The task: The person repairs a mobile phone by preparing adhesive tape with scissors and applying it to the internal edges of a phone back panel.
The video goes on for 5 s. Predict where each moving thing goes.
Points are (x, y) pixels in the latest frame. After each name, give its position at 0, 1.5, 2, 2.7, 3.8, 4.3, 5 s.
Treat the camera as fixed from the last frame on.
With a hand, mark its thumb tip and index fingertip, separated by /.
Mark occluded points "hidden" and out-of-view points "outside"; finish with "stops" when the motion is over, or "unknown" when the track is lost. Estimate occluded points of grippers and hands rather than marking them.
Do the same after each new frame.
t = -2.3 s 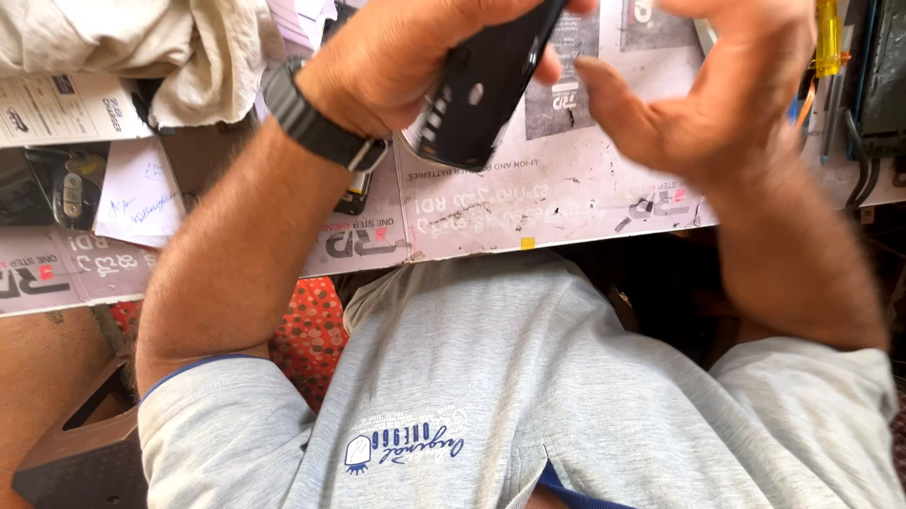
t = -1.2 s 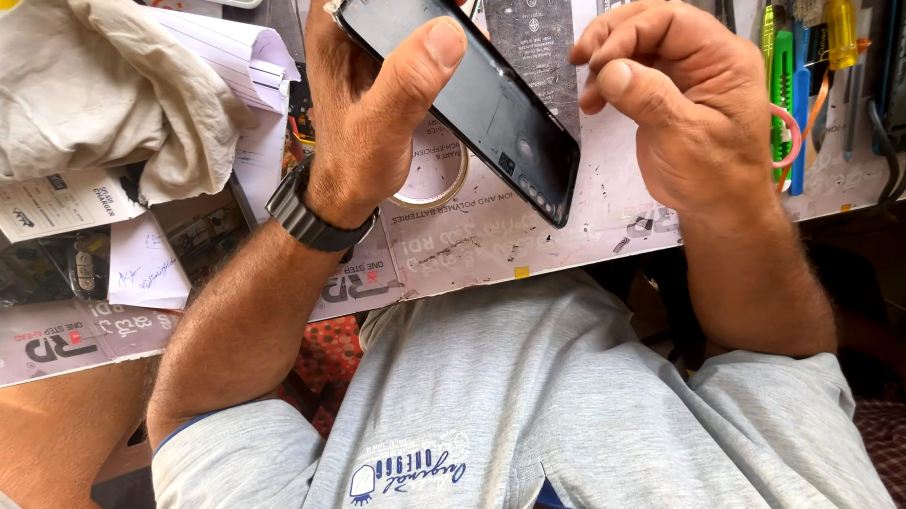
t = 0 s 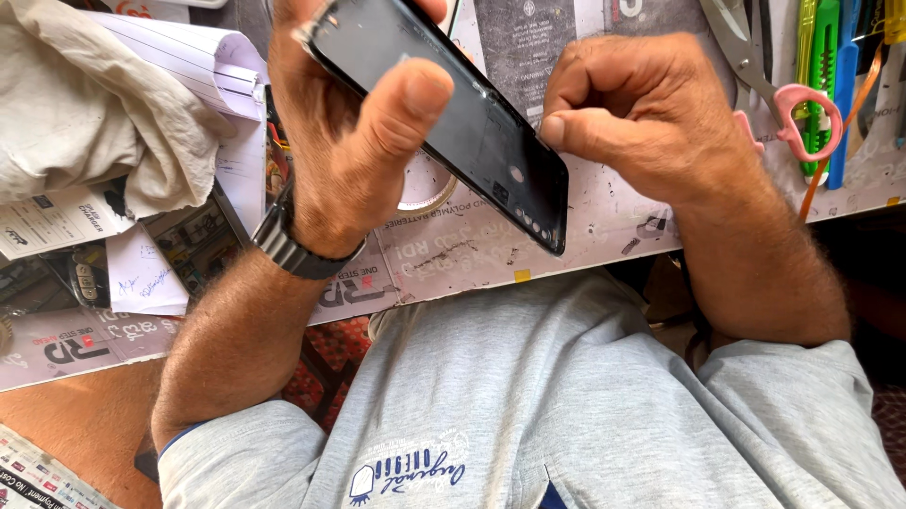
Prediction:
black phone back panel: (446, 113) (457, 113) (460, 113) (457, 106) (516, 237) (502, 240) (499, 241)
left hand: (435, 100)/(404, 26) (480, 161)/outside (485, 157)/(389, 2) (451, 134)/outside (519, 172)/(520, 173) (521, 179)/(501, 181) (505, 176)/(489, 173)
right hand: (549, 128)/(561, 135) (548, 97)/(565, 55) (549, 93)/(562, 59) (548, 86)/(580, 56) (592, 159)/(570, 89) (580, 167)/(558, 97) (577, 182)/(577, 150)

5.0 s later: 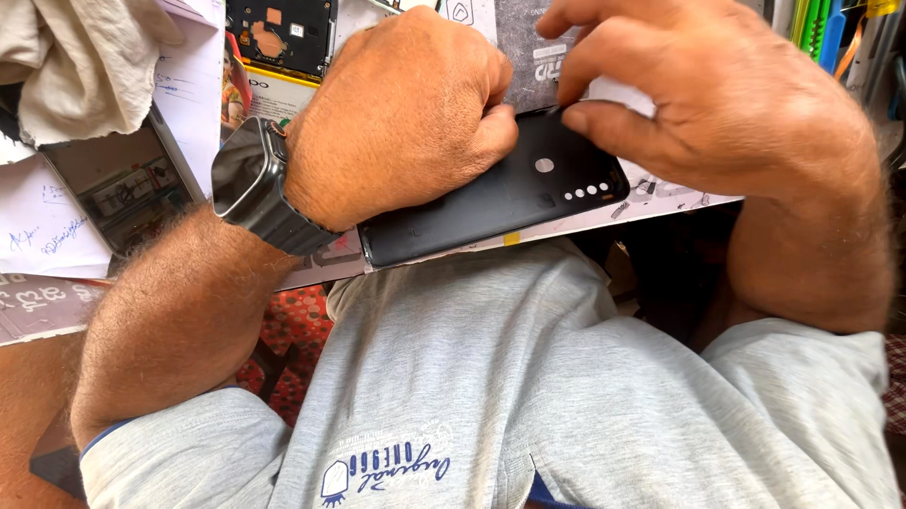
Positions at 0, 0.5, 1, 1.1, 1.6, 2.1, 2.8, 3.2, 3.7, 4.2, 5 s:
right hand: (574, 122)/(578, 85) (541, 126)/(548, 96) (532, 122)/(540, 100) (531, 122)/(539, 98) (560, 102)/(573, 83) (554, 105)/(548, 68) (533, 105)/(528, 48) (526, 104)/(531, 56) (561, 115)/(567, 94) (531, 121)/(537, 93) (537, 129)/(536, 102)

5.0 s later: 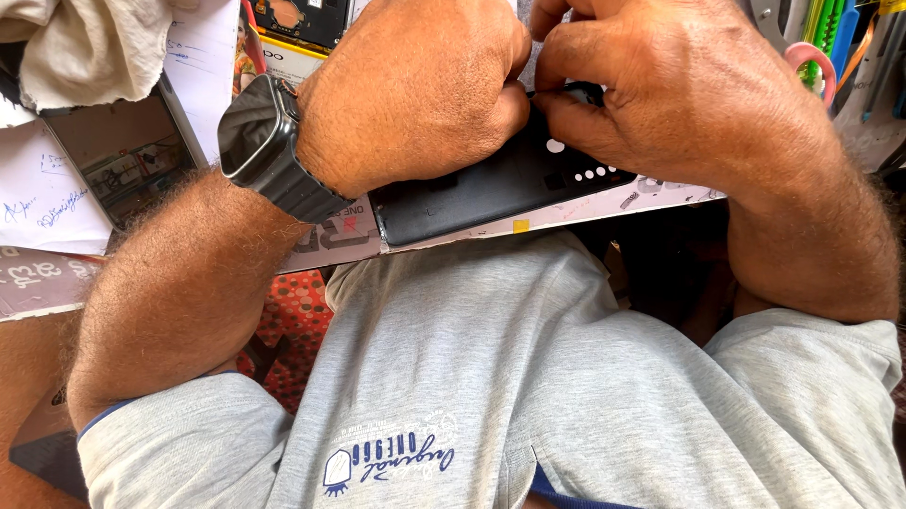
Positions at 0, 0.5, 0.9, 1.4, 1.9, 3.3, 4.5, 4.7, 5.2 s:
left hand: (511, 90)/(496, 79) (506, 86)/(504, 68) (503, 85)/(498, 69) (507, 93)/(494, 78) (515, 88)/(498, 74) (521, 74)/(488, 86) (499, 98)/(514, 68) (501, 91)/(514, 68) (523, 73)/(517, 63)
right hand: (554, 110)/(555, 82) (552, 111)/(546, 82) (542, 105)/(547, 82) (531, 103)/(563, 84) (551, 77)/(559, 37) (554, 75)/(571, 59) (562, 93)/(581, 74) (555, 87)/(580, 76) (610, 83)/(584, 69)

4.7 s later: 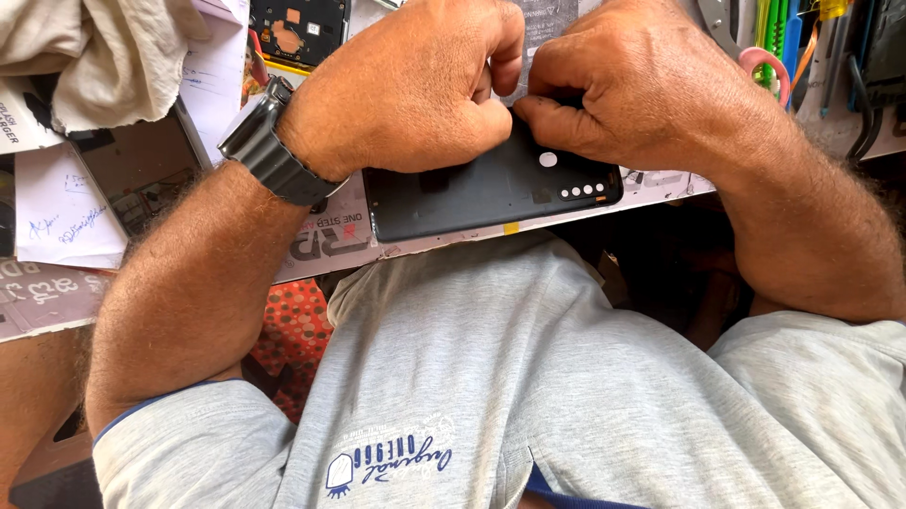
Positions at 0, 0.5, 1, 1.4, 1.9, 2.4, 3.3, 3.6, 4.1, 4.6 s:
black phone back panel: (491, 173) (492, 165) (482, 158) (528, 92) (558, 106) (573, 106) (626, 162) stops
left hand: (482, 112)/(492, 92) (500, 95)/(495, 87) (511, 93)/(486, 90) (517, 81)/(520, 53) (521, 169)/(550, 104) (517, 181)/(549, 119) (556, 194)/(589, 150) (554, 188)/(585, 151) stops
right hand: (531, 108)/(553, 98) (579, 103)/(556, 92) (544, 90)/(553, 89) (578, 72)/(587, 50) (598, 60)/(622, 47) (626, 84)/(635, 63) (711, 172)/(741, 151) stops

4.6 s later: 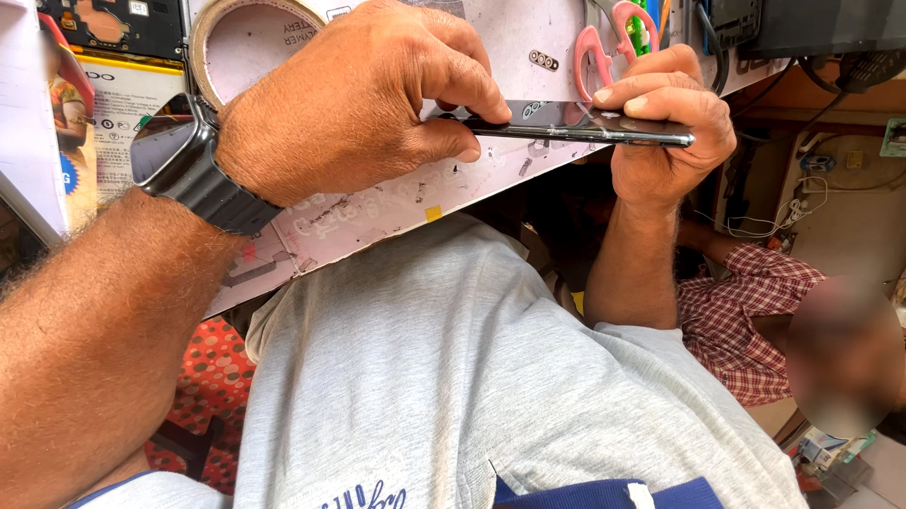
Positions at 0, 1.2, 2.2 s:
left hand: (475, 156)/(499, 119) (474, 153)/(502, 118) (484, 137)/(495, 130)

